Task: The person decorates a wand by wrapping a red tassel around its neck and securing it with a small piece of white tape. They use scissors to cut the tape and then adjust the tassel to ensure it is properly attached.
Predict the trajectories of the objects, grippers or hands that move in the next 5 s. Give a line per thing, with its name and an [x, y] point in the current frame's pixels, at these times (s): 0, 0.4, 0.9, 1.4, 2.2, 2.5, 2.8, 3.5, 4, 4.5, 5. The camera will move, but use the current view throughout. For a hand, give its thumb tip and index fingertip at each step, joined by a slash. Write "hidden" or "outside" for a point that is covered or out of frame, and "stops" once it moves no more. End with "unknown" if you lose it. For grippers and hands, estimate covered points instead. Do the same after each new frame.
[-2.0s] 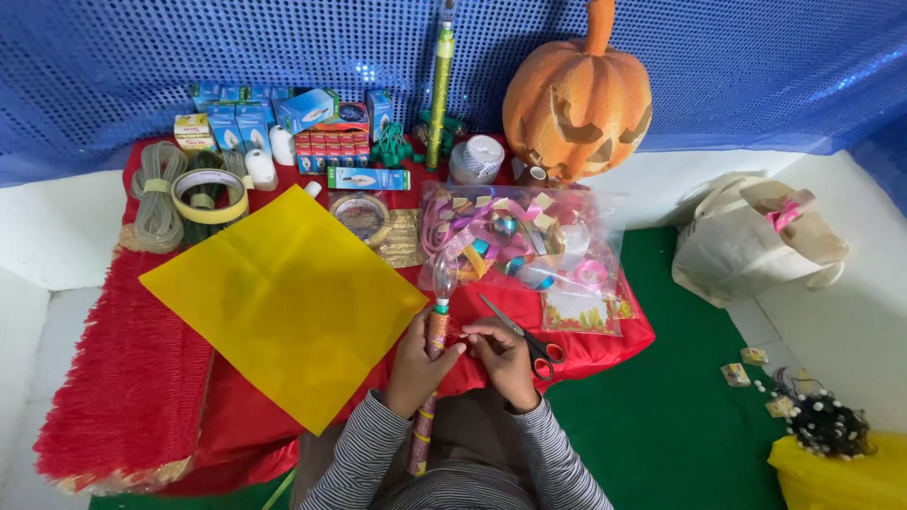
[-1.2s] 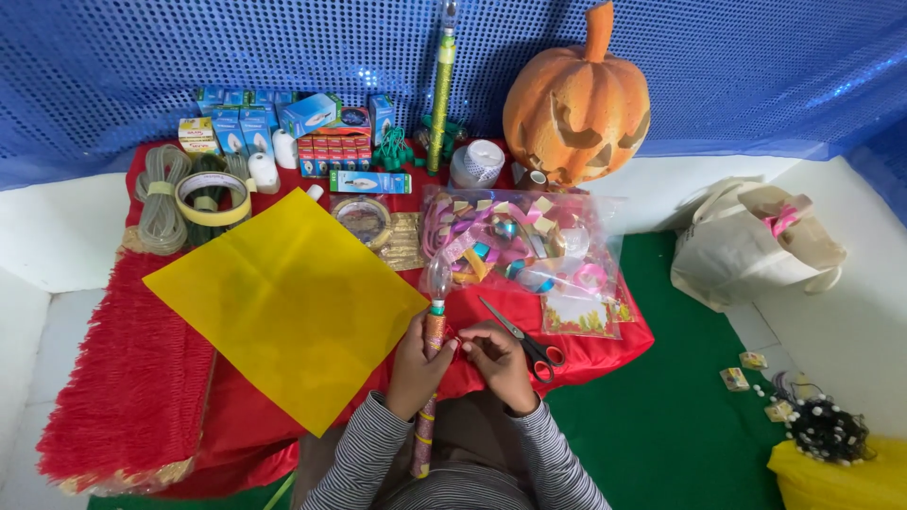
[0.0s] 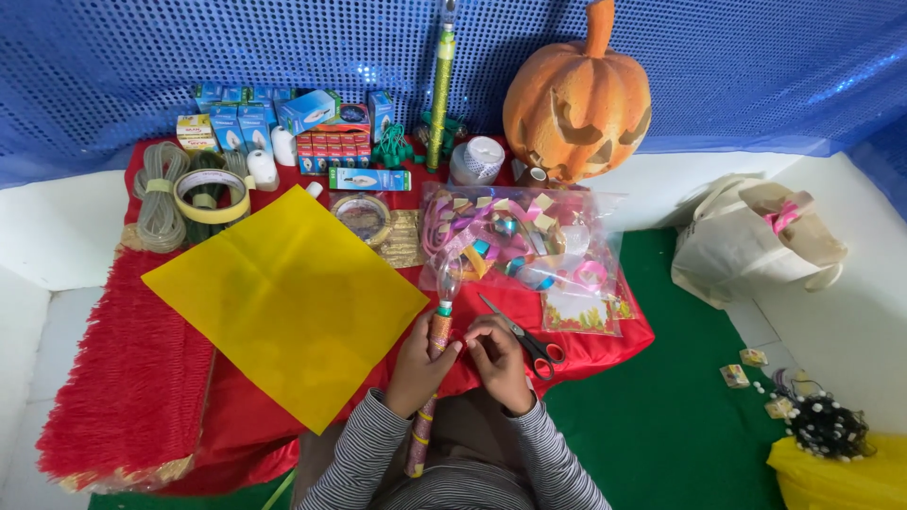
small red tassel strip: [463, 354] [466, 354] [471, 352] [476, 355] [474, 352] [475, 352] [475, 353] [447, 408] [441, 353] [443, 362] [444, 366]
left hand: [460, 340]/[441, 308] [468, 353]/[450, 313] [458, 345]/[440, 312] [476, 363]/[463, 321] [463, 349]/[449, 314] [462, 347]/[448, 313] [465, 348]/[458, 312] [463, 351]/[451, 302] [462, 360]/[437, 300] [463, 356]/[441, 299] [467, 360]/[446, 303]
right hand: [468, 336]/[465, 336] [470, 338]/[469, 336] [485, 331]/[483, 333] [491, 332]/[489, 330] [486, 332]/[492, 316] [488, 332]/[489, 316] [486, 330]/[484, 316] [445, 383]/[436, 382] [480, 321]/[478, 316] [471, 334]/[471, 328] [471, 330]/[471, 319]

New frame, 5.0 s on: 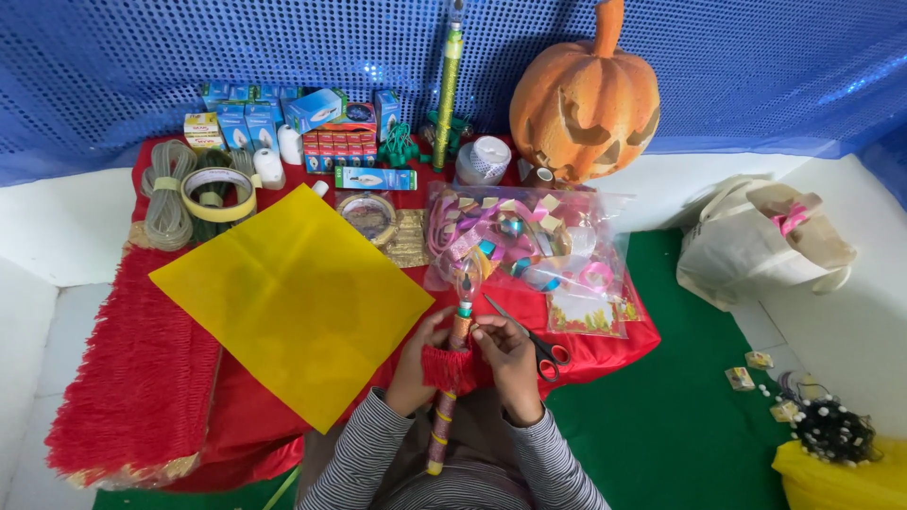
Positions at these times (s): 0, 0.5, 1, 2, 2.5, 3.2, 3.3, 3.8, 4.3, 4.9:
small red tassel strip: [448, 367] [444, 368] [477, 320] [477, 320] [476, 322] [482, 325] [481, 325] [483, 331] stops
left hand: [471, 361]/[450, 304] [475, 368]/[459, 316] [464, 349]/[417, 296] [460, 347]/[453, 308] [467, 354]/[456, 308] [462, 355]/[465, 310] stops
right hand: [475, 331]/[475, 320] [469, 334]/[470, 324] [503, 306]/[504, 302] [496, 310]/[497, 309] [492, 313]/[495, 314] [500, 315]/[498, 315] [501, 315]/[498, 315] [496, 318]/[493, 320] stops

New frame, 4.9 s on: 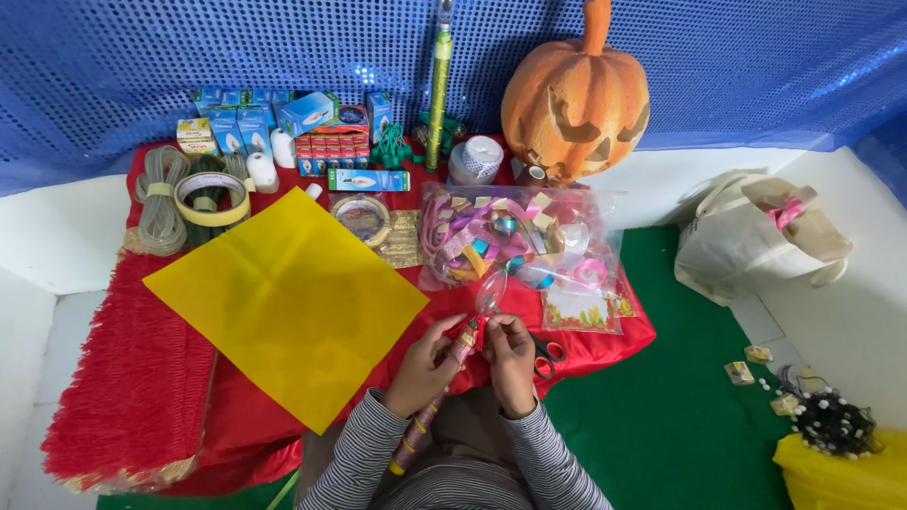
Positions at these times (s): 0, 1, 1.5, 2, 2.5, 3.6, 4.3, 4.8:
small red tassel strip: [478, 333] [479, 336] [478, 337] [478, 339] [477, 341] [471, 350] [474, 350] [476, 344]
left hand: [456, 359]/[463, 312] [460, 363]/[466, 318] [463, 357]/[470, 318] [464, 355]/[475, 316] [458, 354]/[473, 316] [450, 358]/[458, 303] [452, 362]/[461, 310] [480, 373]/[460, 306]
right hand: [494, 322]/[490, 323] [488, 322]/[485, 323] [497, 321]/[492, 320] [494, 324]/[490, 322] [491, 325]/[486, 318] [485, 336]/[477, 329] [481, 338]/[479, 333] [487, 326]/[486, 330]

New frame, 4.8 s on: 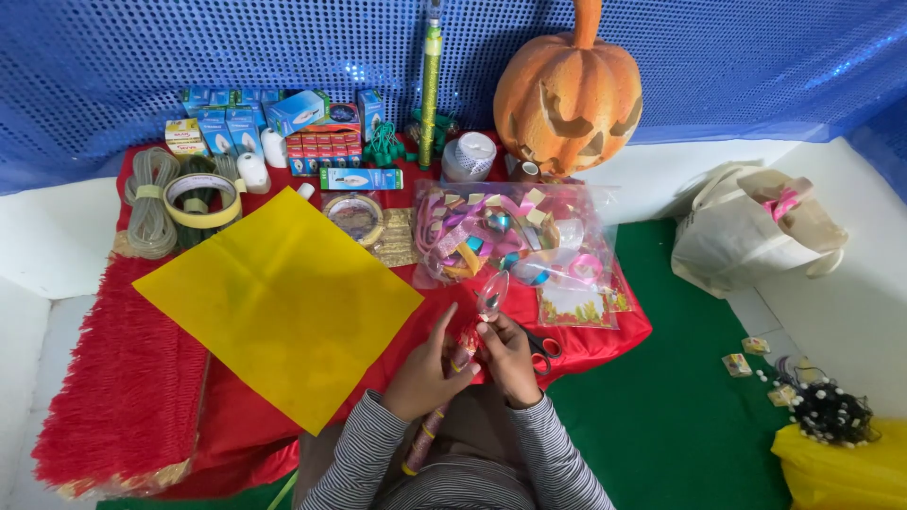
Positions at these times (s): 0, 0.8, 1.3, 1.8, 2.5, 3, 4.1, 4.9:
left hand: [476, 371]/[455, 304] [474, 364]/[471, 314] [474, 365]/[475, 322] [474, 365]/[475, 321] [472, 367]/[472, 321] [471, 365]/[472, 319] [471, 361]/[455, 307] [483, 369]/[468, 323]

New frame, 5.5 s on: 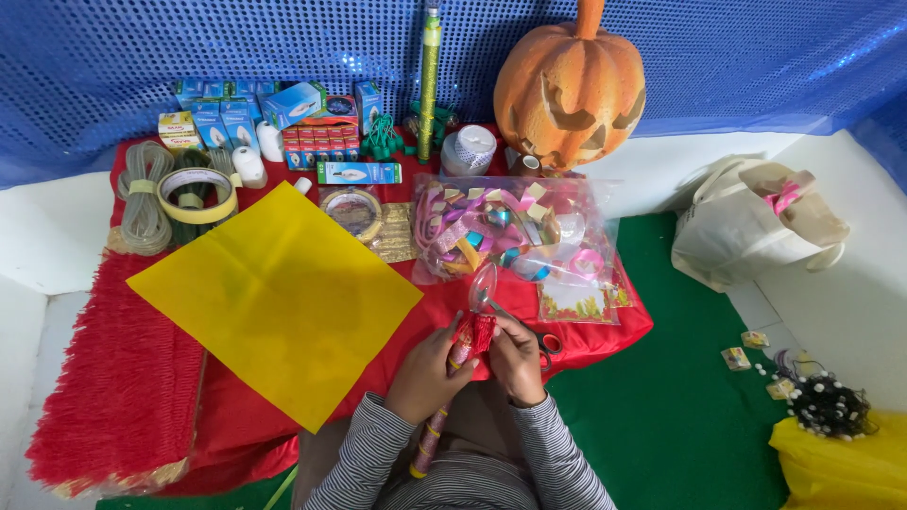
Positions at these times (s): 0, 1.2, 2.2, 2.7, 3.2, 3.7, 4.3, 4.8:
small red tassel strip: [479, 331] [460, 327] stops
left hand: [479, 362]/[464, 315] [469, 355]/[440, 300] [475, 361]/[454, 326] stops
right hand: [491, 331]/[482, 320] [479, 335]/[474, 309] [468, 321]/[473, 311] [485, 311]/[475, 314] [480, 318]/[471, 310] [471, 316]/[470, 308] [464, 311]/[466, 301] [464, 312]/[463, 309]

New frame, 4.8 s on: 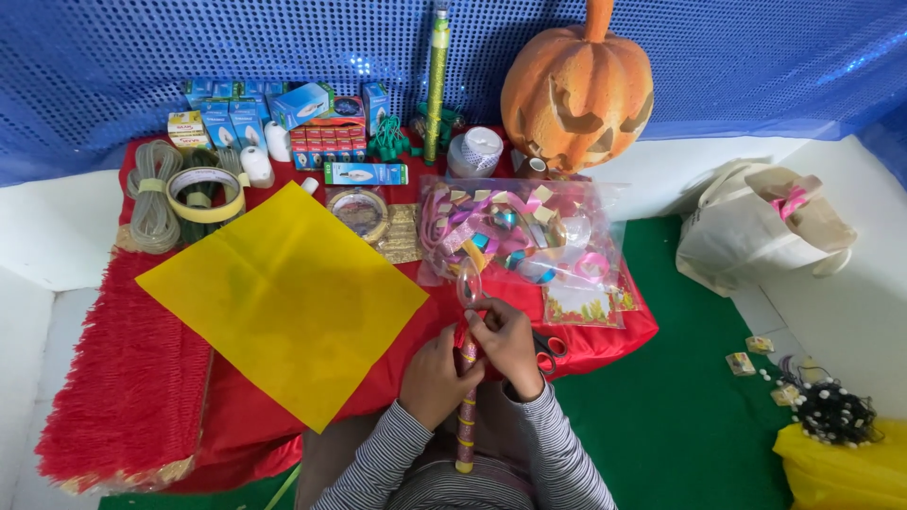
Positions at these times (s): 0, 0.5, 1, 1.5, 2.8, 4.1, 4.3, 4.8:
scissors with black and red handles: [540, 341] [540, 341] [540, 341] [540, 341] [540, 341] [526, 356] [533, 341] [534, 321]
left hand: [484, 363]/[461, 333] [463, 342]/[463, 325] [463, 342]/[460, 337] [456, 337]/[457, 339] stops
right hand: [469, 313]/[468, 310] [471, 319]/[463, 310] [463, 321]/[455, 313] [457, 322]/[454, 314] [481, 248]/[471, 234] [535, 376]/[533, 361] [539, 363]/[539, 344] [527, 335]/[528, 319]

